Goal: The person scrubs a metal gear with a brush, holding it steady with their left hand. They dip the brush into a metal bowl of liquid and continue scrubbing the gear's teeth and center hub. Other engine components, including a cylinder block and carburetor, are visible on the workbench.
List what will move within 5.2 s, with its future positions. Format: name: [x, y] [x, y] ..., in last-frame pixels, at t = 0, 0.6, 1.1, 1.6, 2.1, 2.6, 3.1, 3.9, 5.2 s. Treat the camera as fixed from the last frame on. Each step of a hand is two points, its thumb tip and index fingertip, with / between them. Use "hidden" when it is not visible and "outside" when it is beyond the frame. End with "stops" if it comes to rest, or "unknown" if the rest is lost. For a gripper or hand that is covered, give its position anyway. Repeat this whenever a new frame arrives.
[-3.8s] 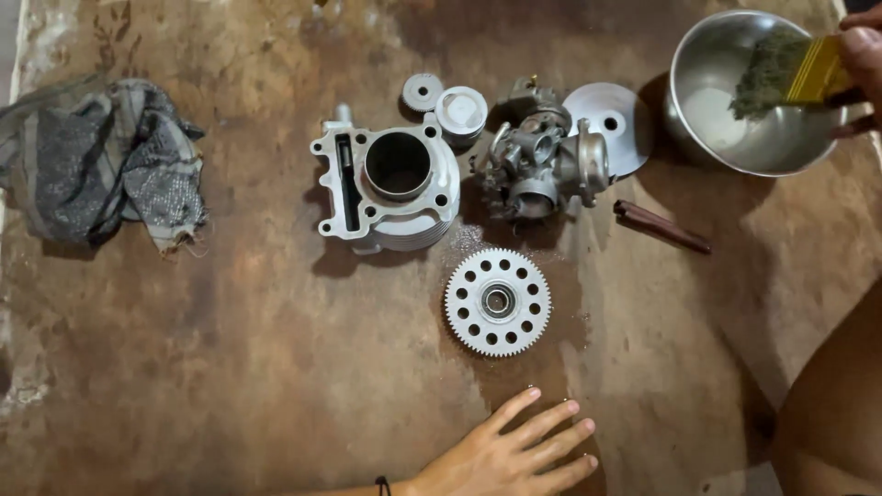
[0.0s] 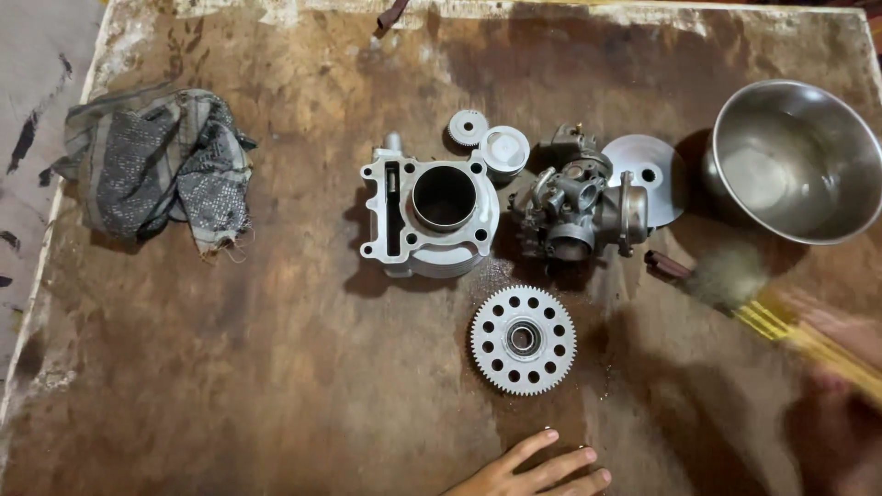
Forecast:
yellow paintbrush with red tip: hidden [596, 368] [589, 374] [575, 360] [582, 352] [585, 385] [588, 351] [638, 341] [653, 339]

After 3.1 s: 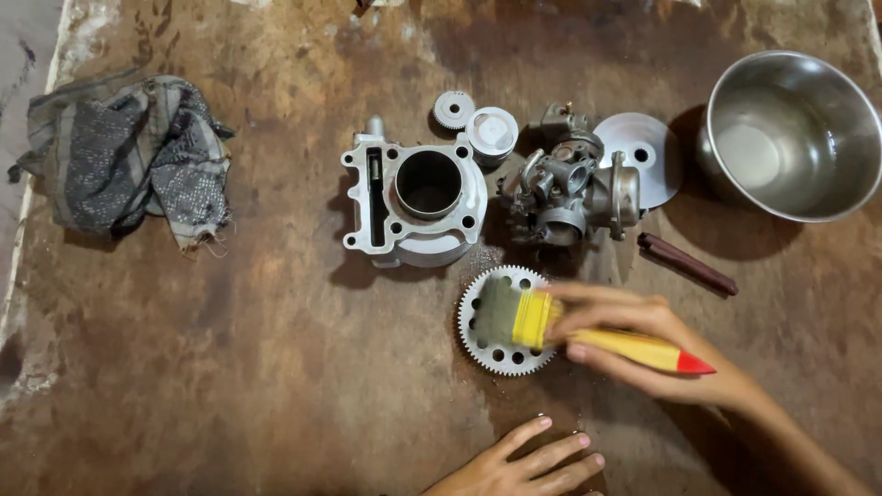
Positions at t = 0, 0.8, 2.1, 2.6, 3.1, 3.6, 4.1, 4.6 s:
yellow paintbrush with red tip: [584, 335] [636, 325] [650, 322] [648, 365] [620, 319] [594, 323] [582, 351] [570, 349]
right hand: [577, 352]/[558, 337] [624, 353]/[602, 342] [646, 357]/[630, 355] [648, 381]/[644, 385] [616, 342]/[603, 336] [584, 352]/[572, 348] [581, 361]/[564, 363] [564, 357]/[550, 350]

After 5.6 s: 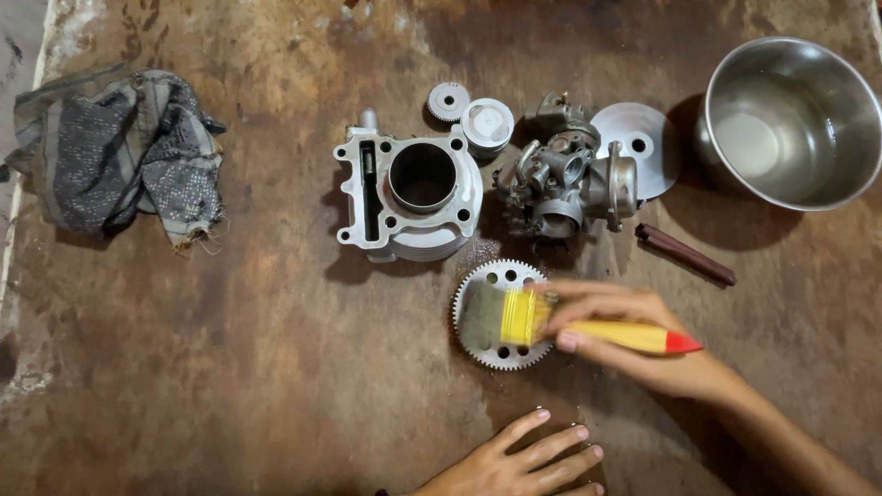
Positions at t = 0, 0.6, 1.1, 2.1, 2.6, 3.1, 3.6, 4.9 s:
yellow paintbrush with red tip: [572, 328] [594, 315] [609, 359] [628, 310] [624, 305] [630, 342] [630, 336] [633, 289]
right hand: [567, 346]/[550, 340] [585, 346]/[568, 339] [599, 373]/[582, 365] [624, 341]/[611, 340] [620, 335]/[599, 329] [638, 359]/[620, 361] [632, 346]/[618, 348] [633, 319]/[608, 314]

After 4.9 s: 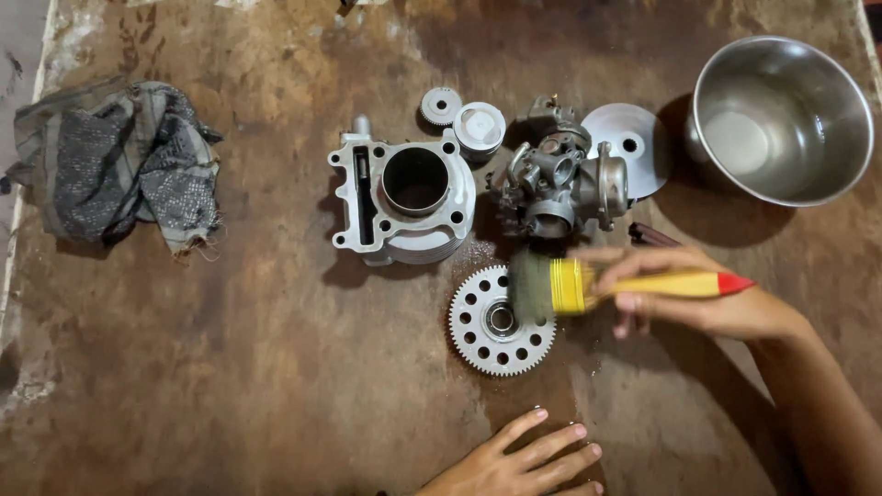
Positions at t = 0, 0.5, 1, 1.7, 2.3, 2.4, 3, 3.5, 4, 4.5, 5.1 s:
yellow paintbrush with red tip: [623, 285] [613, 321] [590, 310] [593, 326] [603, 321] [607, 311] [595, 310] [618, 323] [582, 364] [593, 361] [592, 353]
right hand: [624, 316]/[600, 311] [615, 335]/[592, 331] [594, 321]/[570, 314] [594, 341]/[568, 333] [602, 343]/[579, 332] [600, 324]/[579, 313] [585, 316]/[570, 290] [602, 319]/[586, 304] [570, 378]/[560, 339] [593, 396]/[574, 339] [567, 362]/[564, 324]

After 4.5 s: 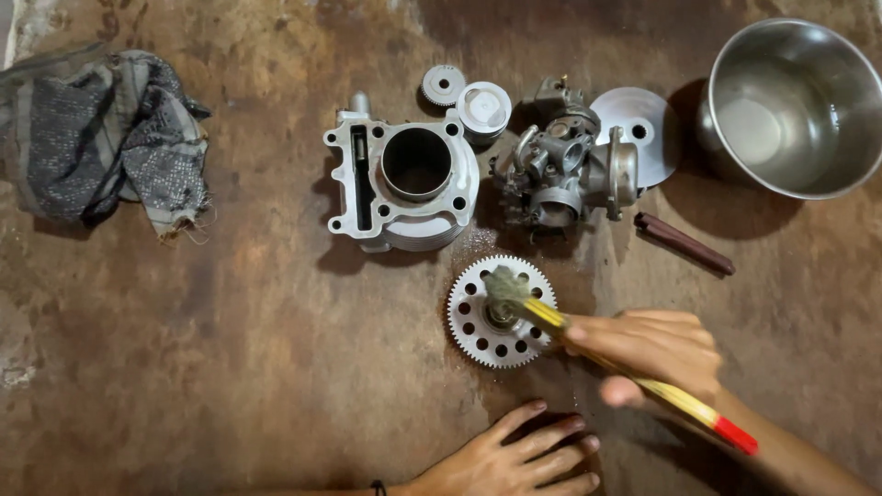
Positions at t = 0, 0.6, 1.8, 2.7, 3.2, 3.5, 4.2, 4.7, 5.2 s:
yellow paintbrush with red tip: [604, 353] [601, 344] [546, 353] [536, 303] [537, 327] [529, 368] [569, 307] [593, 291] [596, 288]
right hand: [603, 389]/[583, 330] [575, 353]/[571, 314] [555, 368]/[518, 346] [530, 326]/[509, 310] [533, 341]/[511, 329] [533, 375]/[517, 353] [575, 340]/[576, 322] [593, 324]/[581, 300] [595, 316]/[580, 300]

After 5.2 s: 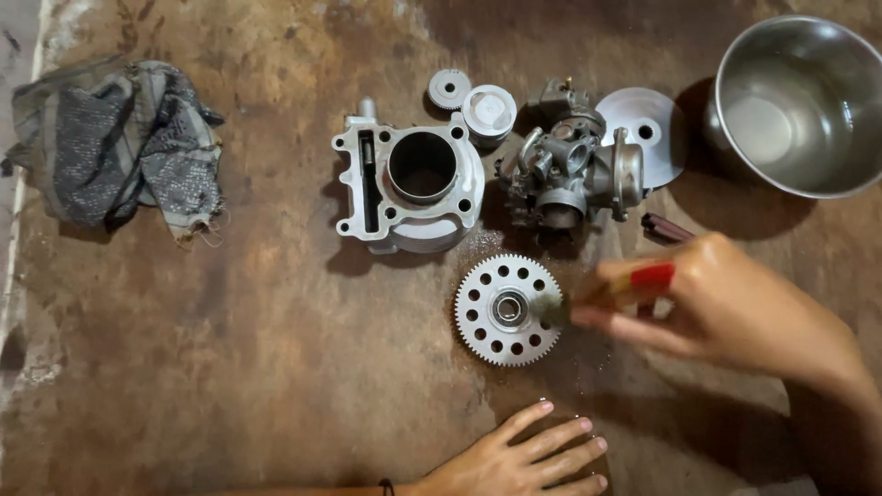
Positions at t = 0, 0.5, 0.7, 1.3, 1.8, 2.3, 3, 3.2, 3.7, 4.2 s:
yellow paintbrush with red tip: [602, 293] [597, 282] [587, 322] [597, 306] [589, 306] [581, 324] [581, 295] [587, 286] [582, 302] [592, 304]
right hand: [600, 322]/[586, 306] [585, 318]/[576, 303] [593, 337]/[584, 329] [600, 329]/[587, 314] [605, 339]/[603, 325] [591, 359]/[577, 330] [577, 318]/[571, 295] [586, 315]/[579, 295] [583, 329]/[578, 317] [596, 335]/[582, 312]

